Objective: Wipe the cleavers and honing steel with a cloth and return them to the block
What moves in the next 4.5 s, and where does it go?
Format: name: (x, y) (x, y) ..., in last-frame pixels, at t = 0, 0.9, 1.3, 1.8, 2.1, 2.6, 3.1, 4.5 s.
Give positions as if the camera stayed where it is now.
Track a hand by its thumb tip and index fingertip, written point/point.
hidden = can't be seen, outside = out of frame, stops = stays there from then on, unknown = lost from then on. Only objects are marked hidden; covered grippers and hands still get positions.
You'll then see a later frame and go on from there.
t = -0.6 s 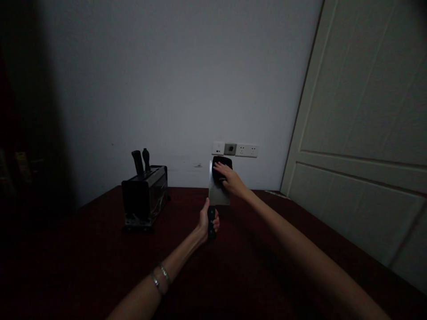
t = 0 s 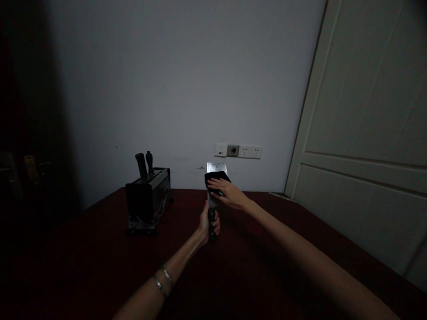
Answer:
steel cleaver with black handle: (217, 191) (217, 194) (216, 196) (213, 195) (213, 193) (219, 199) (219, 198) (214, 196)
black and white cloth: (218, 182) (219, 185) (218, 192) (218, 177) (214, 193) (224, 180) (221, 183) (222, 193)
left hand: (207, 201)/(215, 218) (207, 203)/(214, 222) (205, 205)/(211, 224) (202, 201)/(207, 220) (200, 201)/(206, 219) (207, 205)/(212, 225) (206, 205)/(212, 223) (203, 204)/(209, 222)
right hand: (214, 194)/(206, 186) (212, 194)/(207, 185) (209, 204)/(206, 191) (208, 186)/(207, 172) (206, 204)/(202, 189) (215, 187)/(214, 174) (214, 191)/(212, 177) (214, 203)/(211, 188)

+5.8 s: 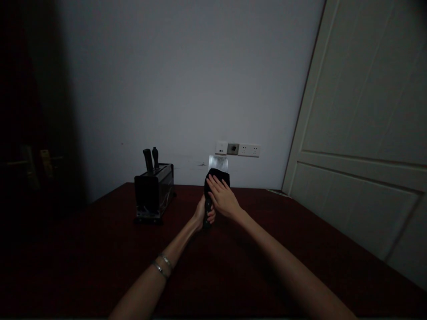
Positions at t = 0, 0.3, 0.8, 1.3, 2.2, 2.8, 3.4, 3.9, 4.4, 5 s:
steel cleaver with black handle: (216, 184) (220, 188) (216, 183) (215, 183) (216, 186) (219, 189) (221, 187) (219, 188) (223, 190) (220, 187)
black and white cloth: (218, 181) (224, 169) (218, 184) (221, 182) (219, 179) (223, 175) (222, 180) (220, 183) (229, 168) (226, 183)
left hand: (204, 193)/(209, 208) (208, 194)/(213, 210) (204, 192)/(210, 208) (205, 191)/(210, 207) (206, 192)/(211, 208) (208, 194)/(214, 210) stops
right hand: (209, 194)/(205, 179) (215, 177)/(213, 164) (211, 195)/(205, 184) (215, 190)/(209, 179) (212, 187)/(207, 176) (214, 184)/(211, 172) (215, 188)/(211, 176) (214, 191)/(210, 180) (221, 173)/(219, 163) (221, 192)/(216, 180)

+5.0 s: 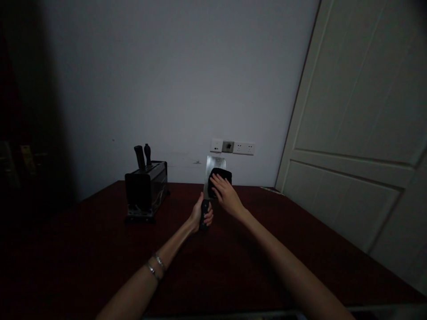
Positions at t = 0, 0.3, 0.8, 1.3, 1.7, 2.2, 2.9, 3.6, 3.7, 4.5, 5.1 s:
black and white cloth: (220, 181) (228, 165) (219, 183) (220, 176) (221, 170) (214, 184) (213, 182) (220, 175) (218, 184) (229, 165) (222, 179)
right hand: (214, 190)/(209, 178) (221, 170)/(218, 160) (214, 192)/(207, 181) (215, 184)/(209, 172) (215, 177)/(209, 166) (208, 194)/(200, 184) (207, 191)/(202, 179) (214, 182)/(209, 171) (213, 193)/(207, 182) (225, 165)/(220, 158) (223, 185)/(214, 177)

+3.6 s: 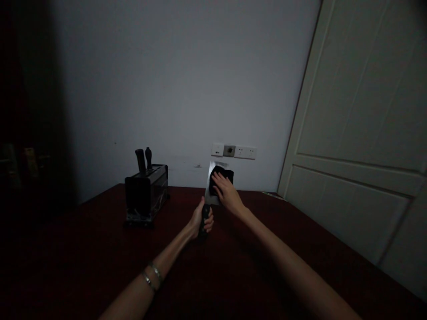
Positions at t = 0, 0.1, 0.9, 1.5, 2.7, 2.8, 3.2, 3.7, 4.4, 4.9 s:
black and white cloth: (222, 180) (219, 189) (231, 169) (223, 184) (220, 193) (219, 193) (218, 190) (218, 190) (213, 188) (213, 189)
left hand: (203, 196)/(208, 215) (201, 195)/(206, 213) (208, 200)/(212, 219) (208, 198)/(211, 216) (218, 214)/(215, 214) (219, 215)/(215, 215) (217, 212)/(212, 212) stops
right hand: (215, 187)/(210, 176) (214, 198)/(208, 186) (226, 170)/(221, 162) (224, 190)/(215, 182) (215, 202)/(210, 198) (214, 202)/(209, 198) (213, 201)/(206, 193) (212, 200)/(204, 192) (208, 200)/(199, 189) (206, 199)/(198, 193)

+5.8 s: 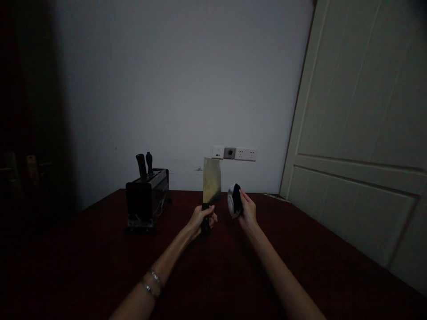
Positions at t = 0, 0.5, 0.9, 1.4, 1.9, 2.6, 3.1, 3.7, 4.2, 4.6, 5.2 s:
black and white cloth: (235, 201) (237, 214) (237, 214) (237, 215) (237, 214) (222, 194) (219, 195) (220, 195) stops
left hand: (216, 206)/(213, 214) (211, 204)/(211, 213) (206, 203)/(212, 210) (213, 204)/(211, 210) (214, 207)/(207, 210) (223, 213)/(218, 217) stops
right hand: (238, 191)/(238, 190) (239, 204)/(240, 204) (239, 205)/(240, 205) (239, 206)/(239, 205) (238, 205)/(238, 204) (216, 196)/(209, 192) (213, 204)/(206, 199) (213, 204)/(206, 201) (215, 204)/(209, 202) stops

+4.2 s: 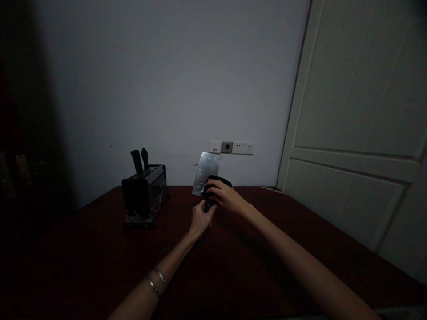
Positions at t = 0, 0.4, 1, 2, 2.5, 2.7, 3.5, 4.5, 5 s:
black and white cloth: (217, 188) (220, 189) (220, 189) (223, 186) (230, 206) (235, 224) hidden (235, 217) (235, 217)
left hand: (216, 205)/(212, 209) (217, 207)/(214, 208) (218, 206)/(215, 209) (217, 207)/(214, 210) (212, 201)/(208, 206) (212, 199)/(208, 206) (212, 184)/(212, 192) (202, 171)/(214, 172) (202, 144)/(204, 146)
right hand: (211, 197)/(206, 195) (214, 198)/(207, 196) (213, 197)/(207, 195) (217, 191)/(211, 189) (231, 211)/(225, 209) (228, 225)/(221, 224) (217, 210)/(208, 191) (211, 179)/(207, 172) (204, 144)/(202, 141)

